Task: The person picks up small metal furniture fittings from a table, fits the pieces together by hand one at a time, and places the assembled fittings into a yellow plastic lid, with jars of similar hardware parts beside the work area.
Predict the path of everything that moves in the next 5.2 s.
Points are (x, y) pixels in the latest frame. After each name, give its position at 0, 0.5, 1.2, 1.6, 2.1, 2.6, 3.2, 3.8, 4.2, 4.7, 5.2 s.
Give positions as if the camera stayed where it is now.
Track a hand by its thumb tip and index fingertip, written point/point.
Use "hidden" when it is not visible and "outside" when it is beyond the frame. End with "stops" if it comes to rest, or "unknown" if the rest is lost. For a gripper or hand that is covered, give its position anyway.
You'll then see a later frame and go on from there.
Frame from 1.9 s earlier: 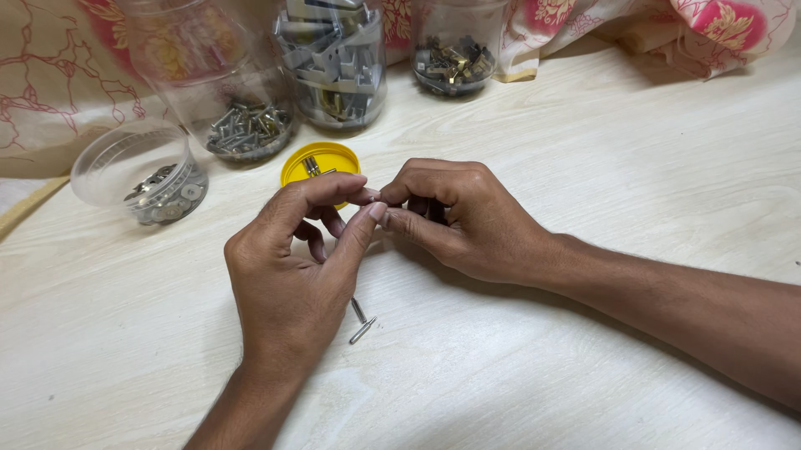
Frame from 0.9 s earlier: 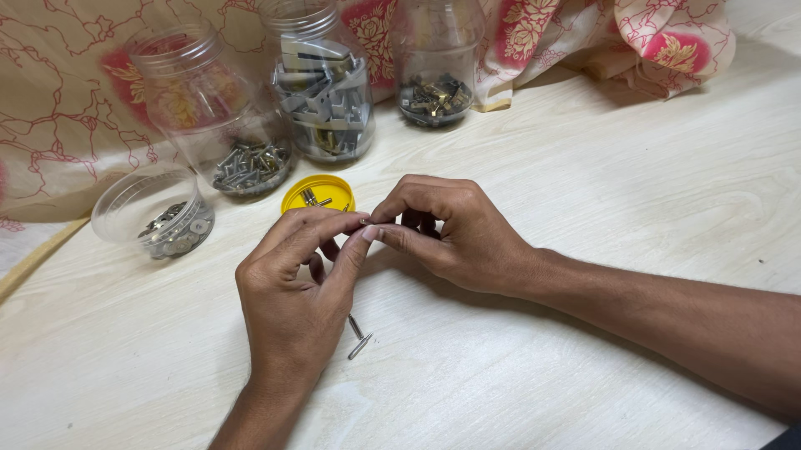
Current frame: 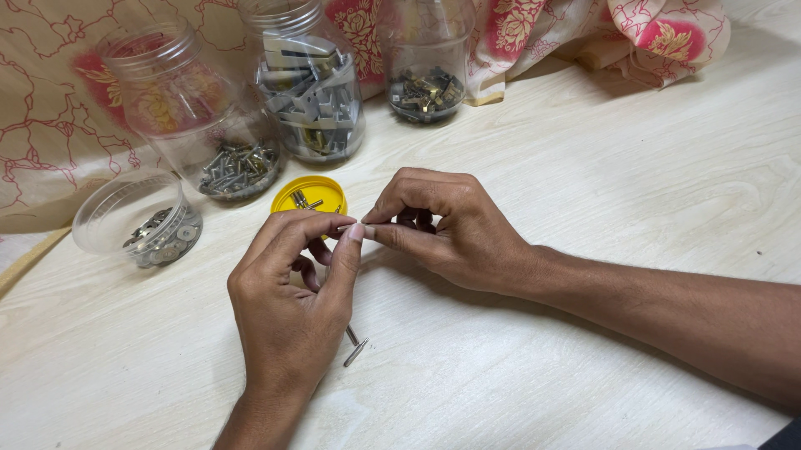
small silver metal bit: (359, 225) (360, 225) (361, 219) (356, 223) (364, 231) (357, 222) (353, 229) (303, 213) hidden hidden hidden
left hand: (355, 236)/(350, 225) (367, 241)/(354, 226) (361, 239)/(356, 222) (349, 230)/(340, 212) (371, 246)/(363, 222) (354, 241)/(351, 224) (360, 241)/(328, 198) (295, 223)/(274, 194) (291, 225)/(272, 202) (340, 236)/(329, 214) (360, 248)/(357, 222)
right hand: (375, 239)/(370, 229) (372, 245)/(355, 235) (378, 229)/(370, 220) (376, 237)/(366, 223) (376, 242)/(367, 229) (376, 232)/(363, 218) (374, 242)/(364, 228) (368, 271)/(342, 245) (371, 266)/(354, 255) (374, 255)/(382, 241) (374, 240)/(362, 226)

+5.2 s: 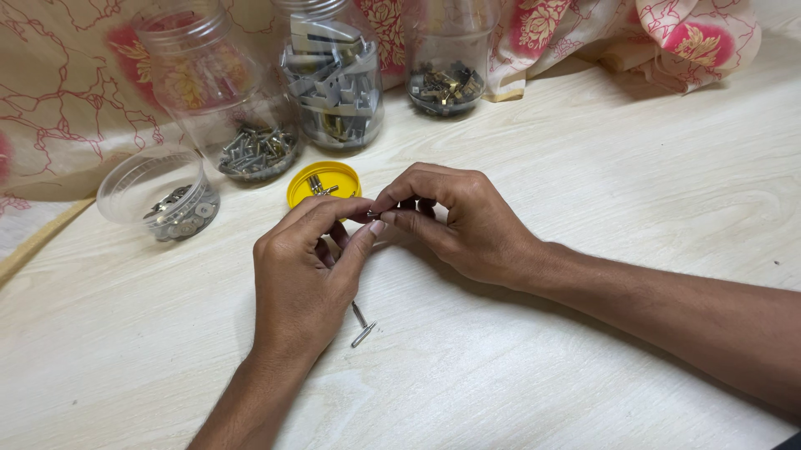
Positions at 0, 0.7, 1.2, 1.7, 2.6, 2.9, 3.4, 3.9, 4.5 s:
small silver metal bit: (372, 214) (376, 212) (377, 217) (381, 211) (384, 216) (390, 217) (374, 215) (376, 205) (378, 215)
left hand: (376, 234)/(375, 208) (372, 231)/(371, 218) (376, 237)/(374, 220) (375, 230)/(373, 211) (389, 232)/(379, 212) (392, 235)/(383, 216) (380, 226)/(369, 215) (370, 223)/(363, 211) (376, 231)/(376, 208)
right hand: (391, 226)/(380, 213) (392, 220)/(381, 206) (388, 233)/(379, 211) (388, 225)/(387, 212) (388, 232)/(383, 219) (388, 234)/(394, 221) (388, 227)/(394, 219) (392, 216)/(394, 201) (387, 229)/(389, 214)

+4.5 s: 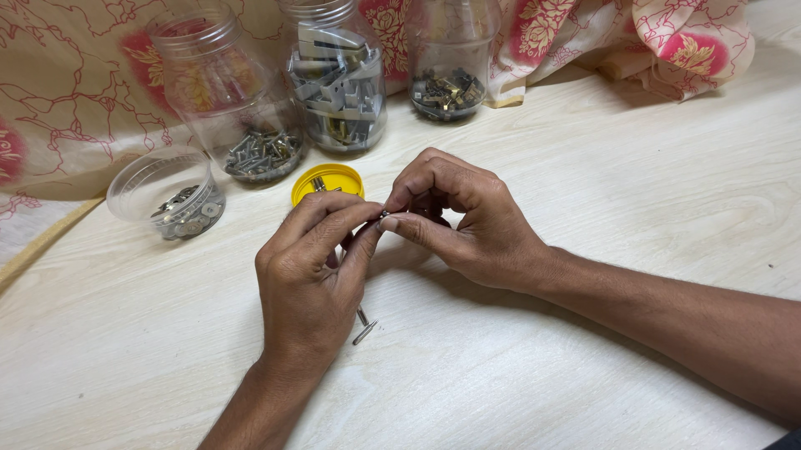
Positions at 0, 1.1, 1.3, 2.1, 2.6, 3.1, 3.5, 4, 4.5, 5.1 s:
small silver metal bit: (384, 214) (379, 204) (378, 208) (325, 200) hidden hidden hidden hidden hidden hidden
small silver metal bit: (362, 316) (362, 316) (362, 316) (362, 316) (371, 309) (382, 209) (381, 209) (384, 219) stops
left hand: (381, 230)/(382, 207) (377, 213)/(365, 202) (379, 219)/(367, 207) (312, 218)/(306, 210) (307, 211)/(307, 201) (382, 219)/(365, 202) (379, 223)/(372, 212) (391, 228)/(382, 216) (392, 229)/(381, 217) (386, 226)/(375, 216)
right hand: (393, 228)/(395, 212) (396, 214)/(390, 208) (394, 226)/(392, 218) (389, 333)/(360, 304) (380, 311)/(381, 296) (397, 219)/(391, 207) (396, 222)/(391, 212) (385, 241)/(369, 230) (390, 241)/(373, 227) (391, 236)/(388, 228)

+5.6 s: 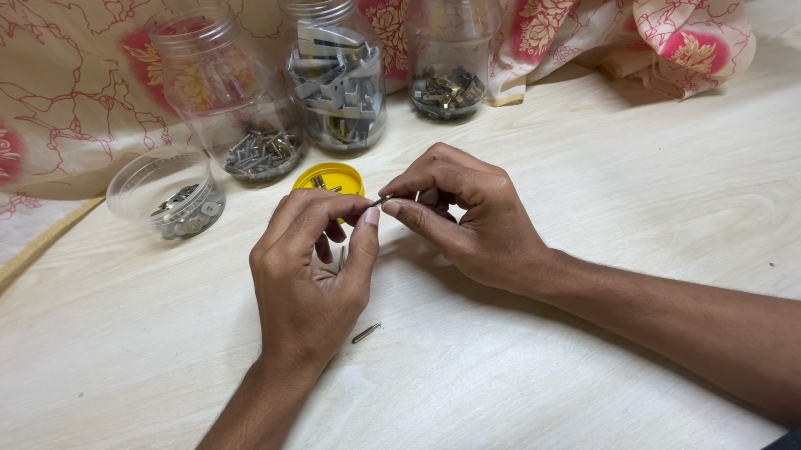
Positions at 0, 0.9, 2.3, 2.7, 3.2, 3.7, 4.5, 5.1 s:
pointed silver metal bit: (365, 333) (365, 333) (365, 333) (365, 333) (365, 333) (364, 319) (379, 205) (379, 214)
left hand: (371, 221)/(367, 209) (378, 224)/(373, 211) (354, 208)/(349, 203) (305, 213)/(300, 200) (302, 209)/(299, 195) (312, 205)/(309, 193) (377, 218)/(369, 216) (388, 229)/(377, 215)
right hand: (395, 214)/(389, 202) (398, 216)/(399, 208) (396, 209)/(399, 237) (391, 345)/(374, 299) (387, 346)/(379, 326) (372, 334)/(359, 312) (395, 214)/(388, 203) (390, 234)/(385, 201)

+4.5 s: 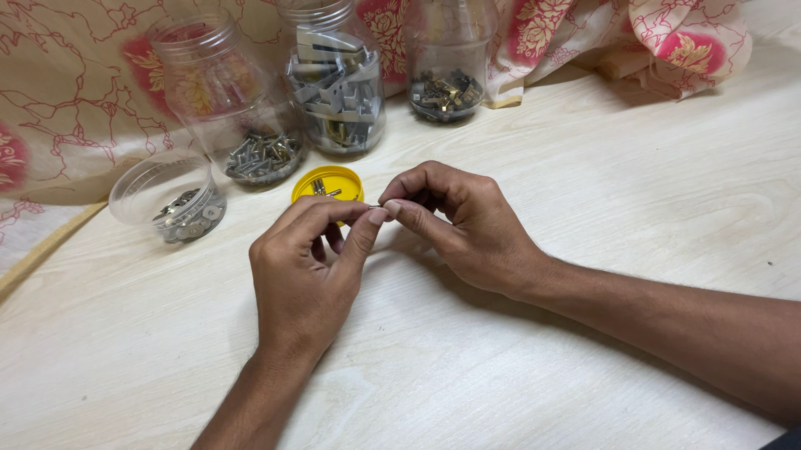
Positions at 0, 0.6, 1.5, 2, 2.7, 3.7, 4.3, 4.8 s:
pointed silver metal bit: (379, 206) (379, 215) (389, 232) (381, 213) (380, 204) (386, 198) (384, 204) (386, 206)
left hand: (377, 220)/(370, 217) (388, 230)/(378, 216) (405, 238)/(394, 217) (386, 222)/(373, 210) (378, 220)/(371, 201) (375, 217)/(366, 202) (380, 217)/(372, 198) (381, 217)/(373, 200)
right hand: (395, 215)/(388, 204) (391, 235)/(386, 203) (394, 234)/(404, 232) (390, 227)/(398, 222) (393, 216)/(394, 204) (402, 209)/(394, 192) (404, 210)/(398, 195) (403, 213)/(398, 198)

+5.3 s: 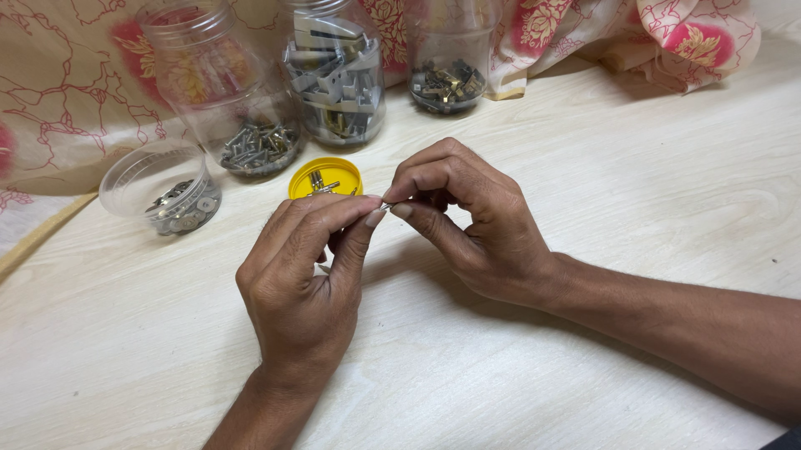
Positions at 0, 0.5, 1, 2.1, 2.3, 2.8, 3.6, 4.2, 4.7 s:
small silver metal bit: hidden hidden hidden (340, 256) (345, 250) (356, 234) (374, 209) (379, 202) (374, 197)
left hand: (383, 219)/(375, 202) (381, 218)/(368, 198) (372, 213)/(366, 205) (302, 203)/(298, 203) (305, 201)/(301, 203) (310, 201)/(305, 200) (369, 221)/(370, 205) (371, 224)/(373, 209) (366, 214)/(363, 199)
right hand: (400, 213)/(396, 196) (399, 209)/(389, 197) (400, 209)/(394, 163) (370, 285)/(345, 257) (369, 302)/(343, 282) (388, 256)/(395, 243) (392, 223)/(385, 208) (387, 219)/(382, 190) (388, 210)/(382, 197)

